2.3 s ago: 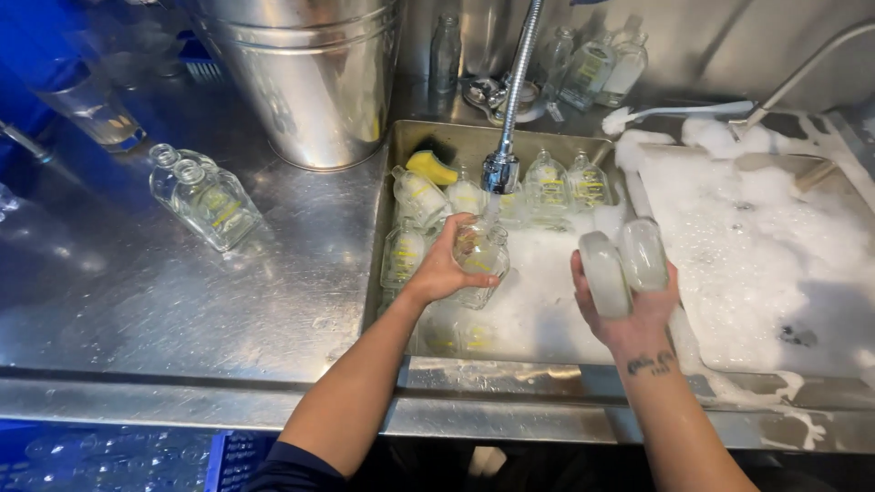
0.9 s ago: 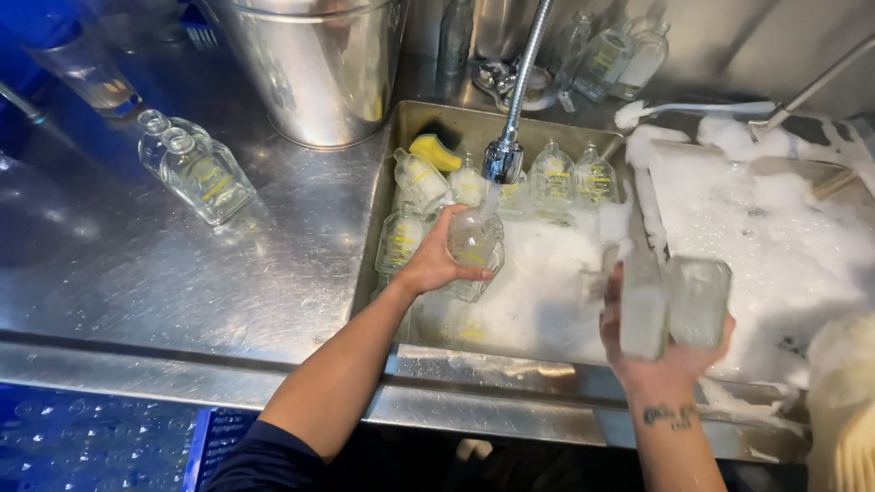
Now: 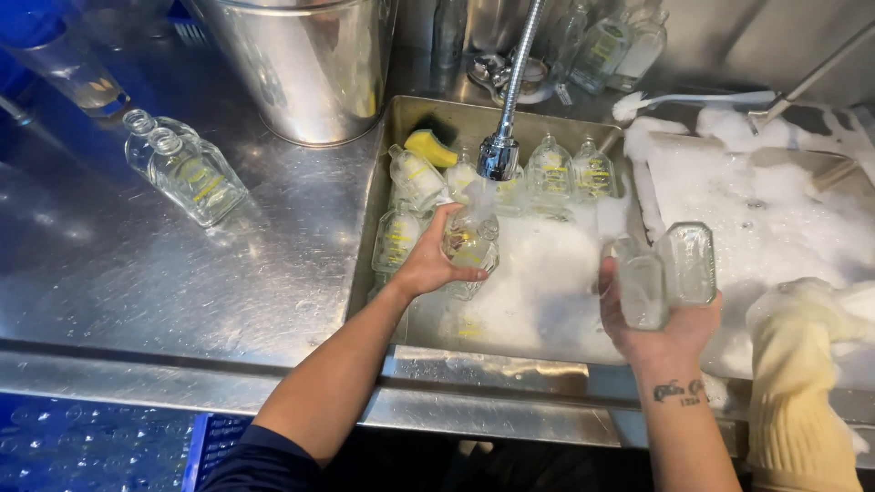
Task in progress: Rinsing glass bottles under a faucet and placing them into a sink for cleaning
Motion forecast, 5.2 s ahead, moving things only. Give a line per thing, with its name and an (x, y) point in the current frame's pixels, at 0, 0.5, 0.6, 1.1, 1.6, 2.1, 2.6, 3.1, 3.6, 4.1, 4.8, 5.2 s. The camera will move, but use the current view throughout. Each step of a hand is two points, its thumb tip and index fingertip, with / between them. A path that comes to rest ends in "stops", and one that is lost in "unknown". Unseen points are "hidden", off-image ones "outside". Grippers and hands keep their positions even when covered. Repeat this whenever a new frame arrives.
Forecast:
pair of clear glass bottles: (472, 246) (470, 240) (470, 241) (468, 239) (472, 241) (469, 240) (468, 239) (469, 239) (472, 243) (487, 248) (434, 166) (444, 149)
pair of clear glass bottles: (664, 273) (687, 321) (661, 287) (670, 286) (686, 316) (684, 296) (681, 294) (675, 292) (670, 289) (645, 272) (471, 247) (476, 248)
left hand: (487, 277)/(467, 211) (490, 265)/(460, 206) (490, 266)/(460, 207) (495, 263)/(461, 205) (496, 266)/(463, 204) (491, 263)/(461, 206) (491, 262)/(459, 205) (490, 262)/(458, 206) (493, 260)/(466, 201) (467, 269)/(518, 226) (395, 196)/(480, 166) (422, 185)/(497, 158)
right hand: (709, 277)/(632, 247) (721, 290)/(651, 258) (710, 282)/(643, 252) (708, 273)/(645, 253) (715, 290)/(645, 267) (726, 273)/(632, 243) (714, 277)/(645, 255) (707, 271)/(647, 244) (744, 271)/(669, 248) (668, 248)/(652, 227) (468, 285)/(486, 218) (464, 283)/(482, 215)

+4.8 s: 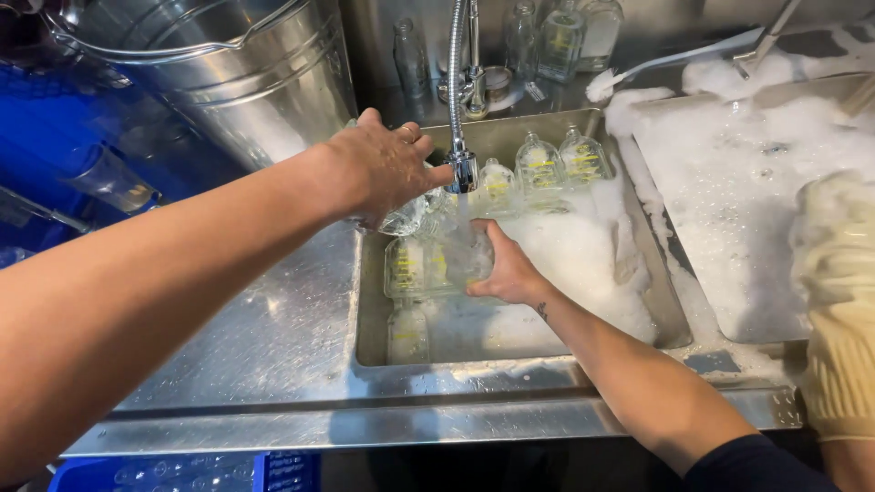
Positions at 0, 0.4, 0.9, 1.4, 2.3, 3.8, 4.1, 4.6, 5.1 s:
pair of clear glass bottles: (390, 191) (394, 173) (388, 150) (380, 137) (374, 123) (376, 107) (392, 211) (490, 241) (410, 276)
pair of clear glass bottles: (461, 256) (464, 256) (467, 255) (467, 258) (469, 263) (470, 262) (481, 254) (570, 223) (536, 238)
left hand: (359, 226)/(435, 181) (381, 210)/(449, 170) (403, 203)/(471, 159) (402, 190)/(475, 156) (406, 182)/(470, 155) (421, 186)/(472, 164) (389, 242)/(446, 185) (498, 227)/(494, 211) (423, 287)/(450, 249)
right hand: (464, 292)/(470, 225) (458, 291)/(465, 223) (458, 290)/(462, 221) (459, 291)/(465, 229) (463, 293)/(476, 225) (463, 294)/(466, 230) (473, 286)/(475, 224) (555, 215)/(581, 197) (522, 256)/(527, 198)

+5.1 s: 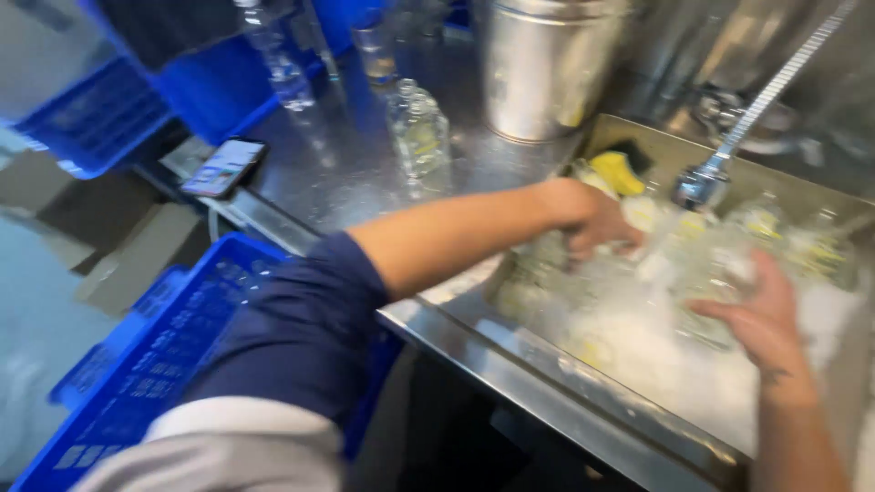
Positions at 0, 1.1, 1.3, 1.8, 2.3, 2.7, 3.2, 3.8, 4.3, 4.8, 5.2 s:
pair of clear glass bottles: (558, 253) (594, 126) (583, 211) (430, 172) (423, 133) (411, 122) stops
pair of clear glass bottles: (714, 294) (646, 280) (654, 284) (648, 285) (651, 280) (647, 276) (649, 289) (645, 286) (654, 272) (644, 273) (638, 263)
left hand: (570, 268)/(616, 252) (593, 183)/(607, 203) (547, 208)/(604, 220) (450, 191)/(405, 127) (434, 154)/(397, 98) (398, 115)/(350, 77) (359, 61)/(389, 74) (362, 44)/(363, 41) (665, 318)/(660, 238) (667, 311)/(659, 247) (660, 295)/(644, 225)
right hand: (686, 301)/(731, 250) (622, 303)/(651, 246) (626, 304)/(653, 253) (626, 301)/(659, 261) (626, 293)/(660, 249) (625, 294)/(658, 237) (630, 304)/(658, 256) (626, 301)/(655, 254) (625, 281)/(672, 240) (623, 266)/(669, 236) (698, 268)/(691, 258)

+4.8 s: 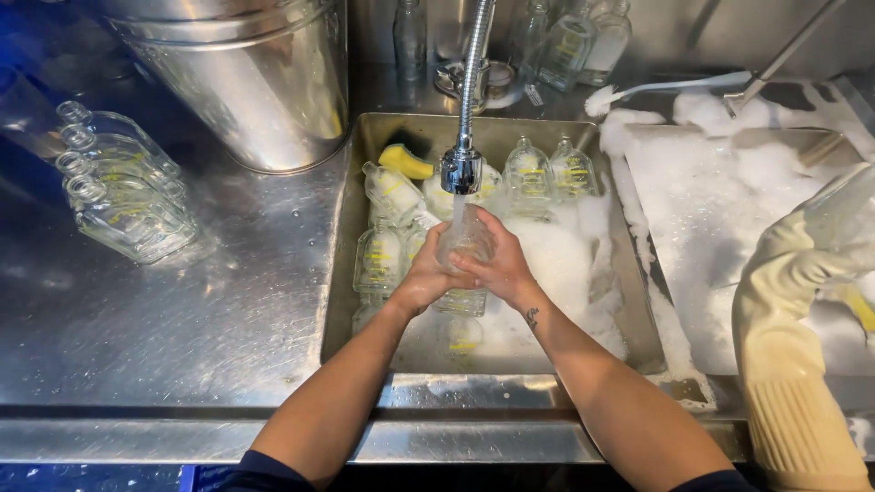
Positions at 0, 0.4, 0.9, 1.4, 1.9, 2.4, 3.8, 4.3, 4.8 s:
pair of clear glass bottles: (465, 257) (456, 253) (457, 251) (454, 247) (457, 246) (456, 249) (447, 247) (443, 250) (440, 264)
clear glass bottle with yellow print: (463, 339) (463, 339) (462, 335) (458, 334) (455, 335) (450, 338) (446, 338) (451, 335) (444, 339)
left hand: (495, 285)/(466, 226) (483, 276)/(446, 215) (486, 281)/(449, 213) (485, 274)/(447, 210) (482, 272)/(444, 212) (483, 271)/(446, 213) (473, 271)/(435, 213) (472, 273)/(435, 218) (462, 300)/(432, 230)
right hand: (446, 260)/(470, 212) (503, 229)/(496, 220) (468, 349)/(488, 316) (454, 347)/(477, 317) (441, 356)/(472, 314) (443, 357)/(465, 310) (439, 358)/(448, 331) (443, 360)/(451, 322) (445, 362)/(458, 319)

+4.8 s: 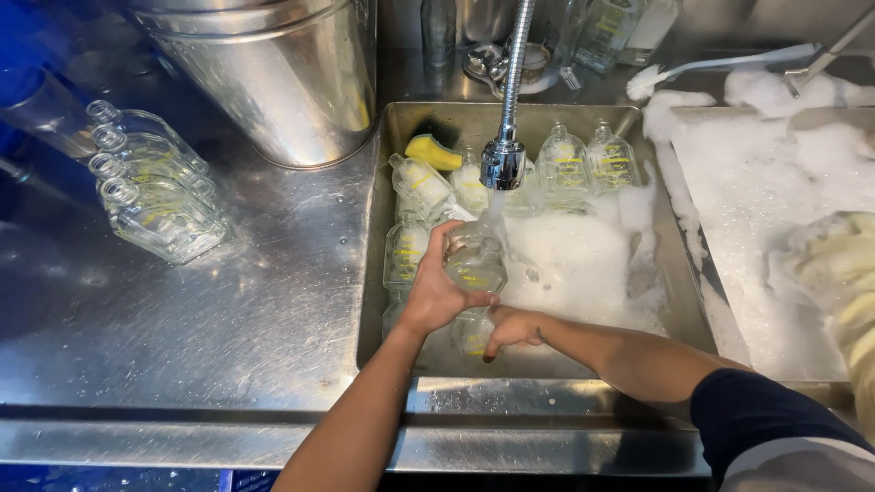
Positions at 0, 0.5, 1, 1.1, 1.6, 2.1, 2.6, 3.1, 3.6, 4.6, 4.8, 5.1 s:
pair of clear glass bottles: (476, 261) (480, 256) (491, 242) (487, 251) (491, 250) (470, 248) (419, 197) (426, 211) (420, 195) (413, 183) stops
clear glass bottle with yellow print: (474, 335) (472, 333) (491, 332) (485, 340) (484, 339) (559, 274) (481, 270) (480, 280) (470, 276) (477, 271) stops
left hand: (501, 300)/(467, 225) (506, 290)/(468, 222) (507, 278)/(472, 210) (505, 282)/(473, 212) (515, 275)/(481, 211) (472, 296)/(474, 210) (392, 216)/(436, 173) (405, 223)/(446, 188) (415, 216)/(459, 188) (417, 201)/(462, 179) (418, 201)/(464, 177) (423, 205)/(469, 177)
right hand: (476, 359)/(487, 313) (455, 360)/(474, 324) (495, 352)/(480, 314) (491, 354)/(476, 319) (485, 362)/(472, 331) (546, 290)/(531, 247) (474, 301)/(464, 252) (472, 302)/(474, 256) (466, 300)/(470, 254) (474, 307)/(480, 232) stops

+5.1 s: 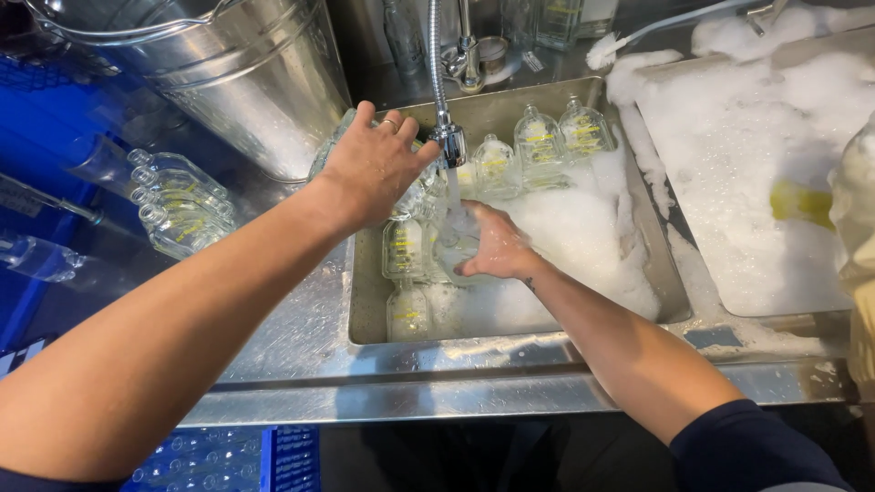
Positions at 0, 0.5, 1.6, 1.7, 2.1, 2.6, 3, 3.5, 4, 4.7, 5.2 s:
pair of clear glass bottles: (369, 164) (371, 162) (366, 147) (365, 148) (362, 145) (359, 138) (342, 136) (341, 139) (334, 146) stops
left hand: (381, 185)/(420, 156) (383, 185)/(423, 159) (397, 178)/(436, 145) (396, 180)/(437, 145) (398, 186)/(436, 148) (414, 203)/(449, 157) (402, 198)/(433, 160) (403, 197)/(427, 164) (397, 200)/(421, 167) stops
right hand: (455, 272)/(460, 207) (446, 275)/(455, 207) (452, 270)/(460, 204) (452, 271)/(459, 203) (454, 270)/(459, 198) (449, 272)/(458, 214) (455, 262)/(470, 197) (456, 255)/(480, 199) (451, 259)/(471, 203) (454, 256)/(473, 202) (447, 266)/(462, 210)

